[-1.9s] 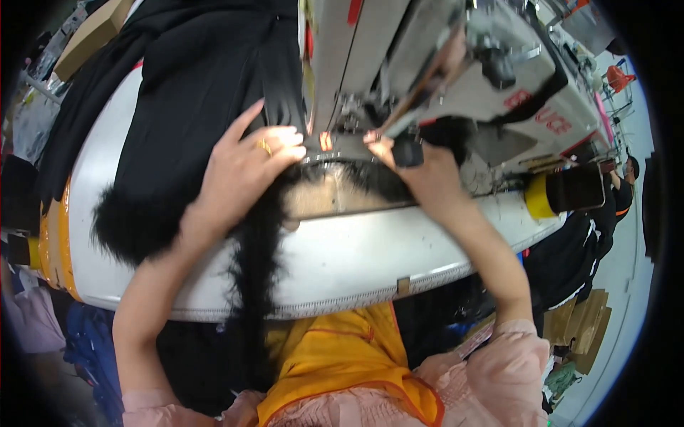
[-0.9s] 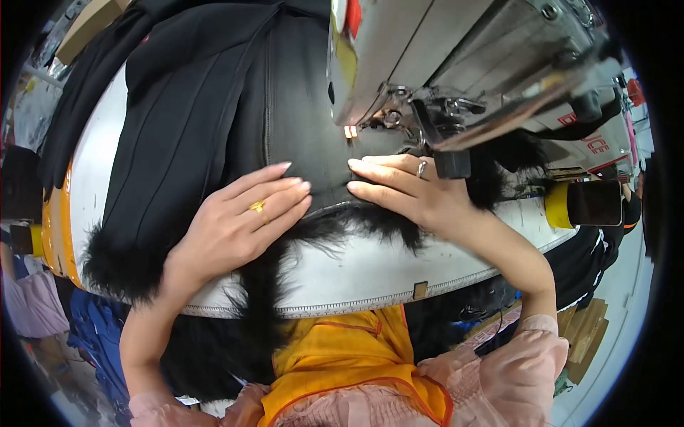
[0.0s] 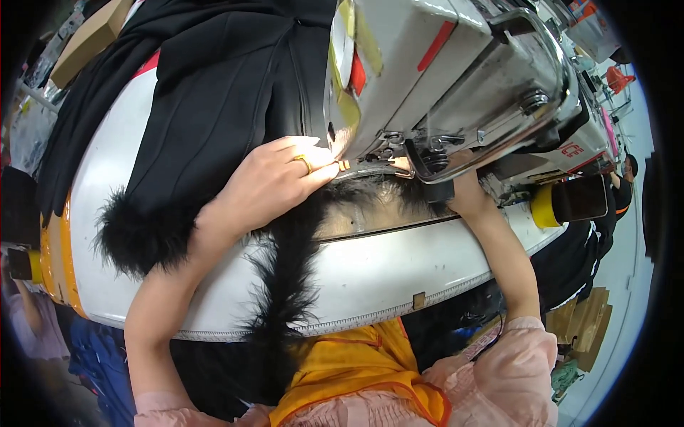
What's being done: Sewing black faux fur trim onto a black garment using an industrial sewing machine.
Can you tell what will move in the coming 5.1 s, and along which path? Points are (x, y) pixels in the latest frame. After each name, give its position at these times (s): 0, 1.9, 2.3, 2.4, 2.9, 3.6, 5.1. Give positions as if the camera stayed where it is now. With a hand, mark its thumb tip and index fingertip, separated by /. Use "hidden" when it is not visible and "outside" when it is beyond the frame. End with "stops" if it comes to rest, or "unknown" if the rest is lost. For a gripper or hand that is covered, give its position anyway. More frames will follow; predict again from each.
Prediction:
black garment with fur-edged hem: (240, 101) (245, 123) (237, 121) (226, 117) (253, 129) (246, 121) (245, 106)
black faux fur trim strip: (291, 246) (252, 237) (97, 229) (92, 245) (187, 208) (157, 234) (137, 237)
left hand: (321, 183)/(334, 170) (245, 284)/(264, 262) (31, 252)/(36, 242) (10, 241)/(14, 230) (197, 191)/(206, 130) (292, 205)/(311, 189) (296, 191)/(314, 177)
right hand: (419, 176)/(421, 169) (454, 164)/(433, 144) (449, 171)/(428, 145) (447, 178)/(425, 150) (422, 192)/(395, 173) (398, 184)/(373, 165) (436, 164)/(421, 150)

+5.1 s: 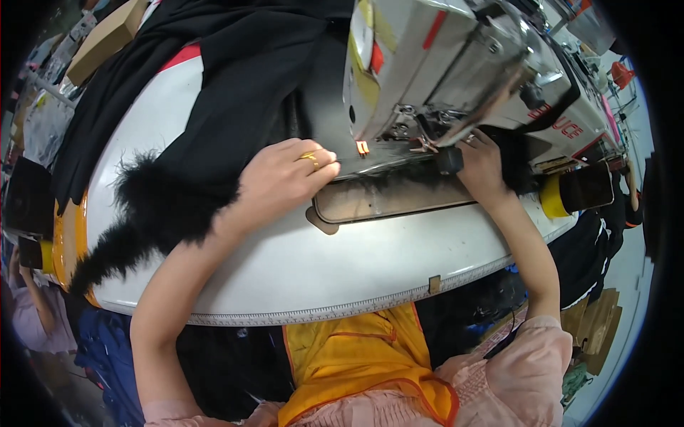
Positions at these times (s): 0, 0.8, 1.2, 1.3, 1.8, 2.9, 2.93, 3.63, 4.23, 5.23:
black garment with fur-edged hem: (267, 101) (276, 100) (277, 96) (277, 94) (283, 87) (285, 98) (286, 96) (290, 95) (283, 88) (294, 130)
black faux fur trim strip: (160, 224) (164, 222) (160, 230) (161, 225) (171, 216) (180, 220) (182, 217) (193, 206) (200, 198) (291, 238)
left hand: (317, 180)/(333, 167) (331, 167)/(344, 160) (323, 176)/(336, 166) (328, 174)/(344, 164) (326, 168)/(342, 159) (317, 181)/(331, 168) (319, 177)/(335, 164) (319, 175)/(333, 164) (312, 152)/(335, 144) (308, 209)/(316, 197)
right hand: (446, 155)/(432, 142) (459, 148)/(442, 131) (481, 157)/(461, 141) (484, 156)/(463, 138) (487, 154)/(464, 135) (439, 159)/(431, 148) (448, 154)/(437, 144) (460, 155)/(441, 141) (425, 161)/(427, 154) (390, 181)/(365, 165)

